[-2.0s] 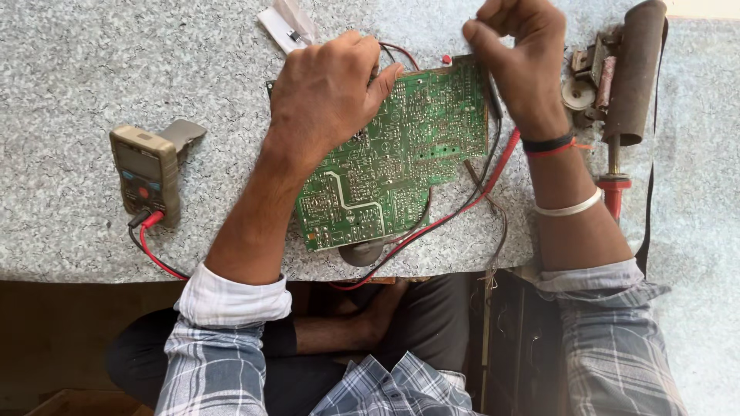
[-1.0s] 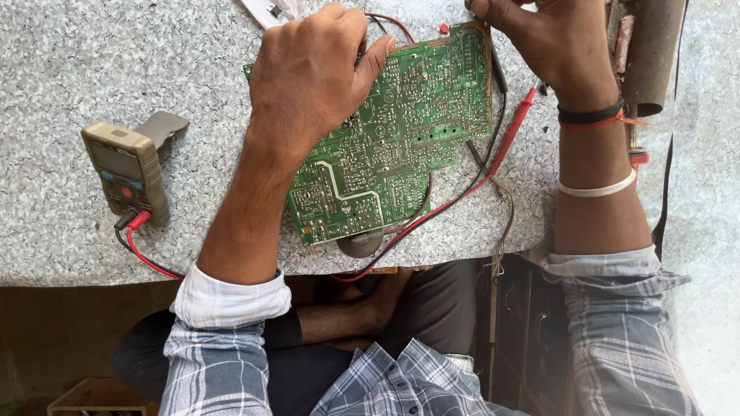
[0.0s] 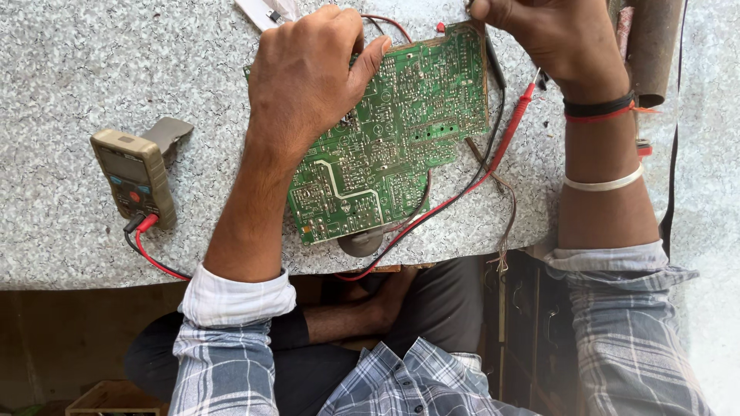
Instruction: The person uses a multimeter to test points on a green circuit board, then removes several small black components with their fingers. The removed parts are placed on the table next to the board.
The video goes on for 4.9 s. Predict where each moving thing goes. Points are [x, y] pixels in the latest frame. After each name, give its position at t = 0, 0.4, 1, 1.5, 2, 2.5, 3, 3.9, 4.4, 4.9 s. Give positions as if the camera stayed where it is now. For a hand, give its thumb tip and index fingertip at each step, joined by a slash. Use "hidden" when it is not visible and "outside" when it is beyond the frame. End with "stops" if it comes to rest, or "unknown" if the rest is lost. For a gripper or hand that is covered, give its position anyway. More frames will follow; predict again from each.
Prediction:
small silver and black component: hidden hidden hidden [450, 15] outside [451, 29] [452, 32] [444, 31] [444, 34] [440, 39]
left hand: [388, 44]/[348, 49] [395, 52]/[353, 53] [395, 59]/[349, 61] [393, 61]/[344, 66] [390, 63]/[338, 65] [390, 62]/[336, 62] [395, 62]/[341, 60] [394, 56]/[341, 58] stops
right hand: [480, 10]/[481, 6] [461, 21]/[465, 4] [488, 17]/[485, 18] [462, 13]/[462, 9] outside [461, 29]/[456, 17] [465, 26]/[464, 22] [457, 37]/[456, 28] stops

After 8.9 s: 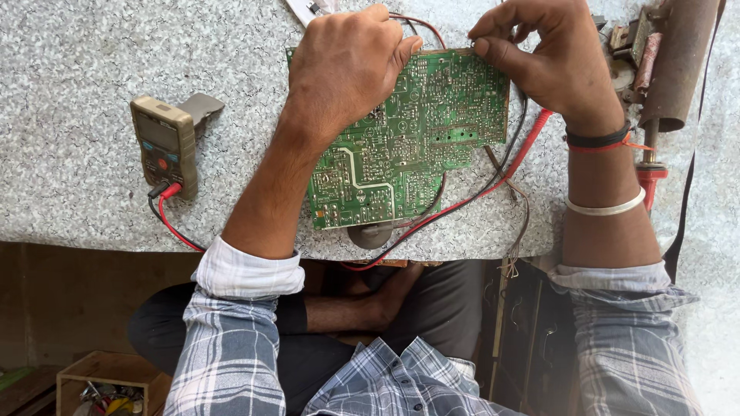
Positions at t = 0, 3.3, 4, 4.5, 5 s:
small silver and black component: [473, 43] [535, 47] stops
small black block component: hidden [571, 23] [539, 13] [505, 2] [473, 40]
left hand: [424, 46]/[380, 51] [415, 49]/[375, 65] [417, 54]/[378, 67] [417, 57]/[370, 68] [418, 59]/[378, 67]
right hand: [480, 47]/[483, 42] [599, 26]/[583, 22] [546, 4]/[535, 1] [506, 6]/outside [469, 47]/[466, 29]

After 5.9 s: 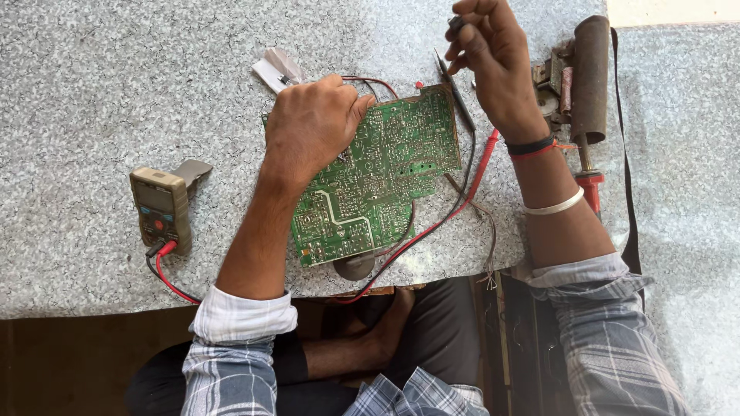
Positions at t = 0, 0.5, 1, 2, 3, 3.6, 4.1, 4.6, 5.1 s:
small black block component: [456, 23] [455, 36] [455, 37] [415, 69] [444, 58] [452, 46] [453, 35] [447, 37] [456, 42]
right hand: [459, 32]/[452, 16] [460, 35]/[455, 26] [457, 37]/[456, 29] [419, 78]/[412, 60] [443, 61]/[441, 49] [448, 44]/[450, 41] [446, 43]/[450, 30] [443, 44]/[446, 25] [453, 46]/[452, 39]

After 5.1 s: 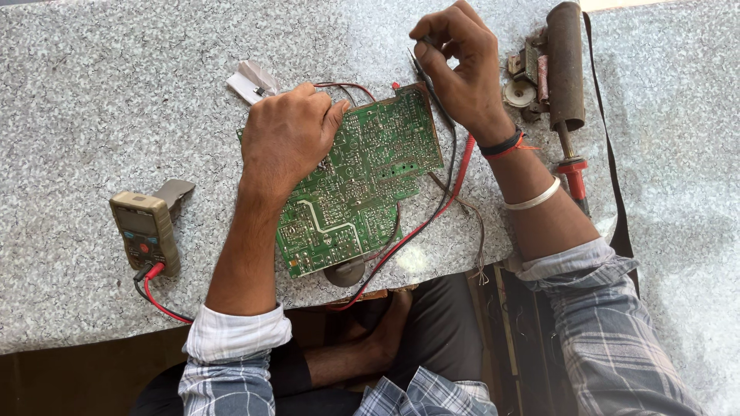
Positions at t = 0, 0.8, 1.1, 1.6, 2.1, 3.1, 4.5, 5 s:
green circuit board: [343, 180] [343, 181] [342, 183] [343, 181] [341, 174] [341, 175] [328, 152] [328, 154]
small black block component: [422, 40] [430, 37] [438, 51] [441, 16] hidden hidden hidden hidden
left hand: [346, 107]/[319, 124] [347, 108]/[318, 127] [349, 109]/[318, 129] [346, 110]/[318, 126] [348, 104]/[319, 118] [348, 105]/[319, 118] [315, 83]/[300, 89] unknown
right hand: [420, 44]/[419, 38] [431, 46]/[425, 31] [444, 54]/[436, 48] [446, 26]/[448, 19] [478, 49]/[476, 44] [456, 83]/[458, 72] [432, 64]/[420, 68] unknown

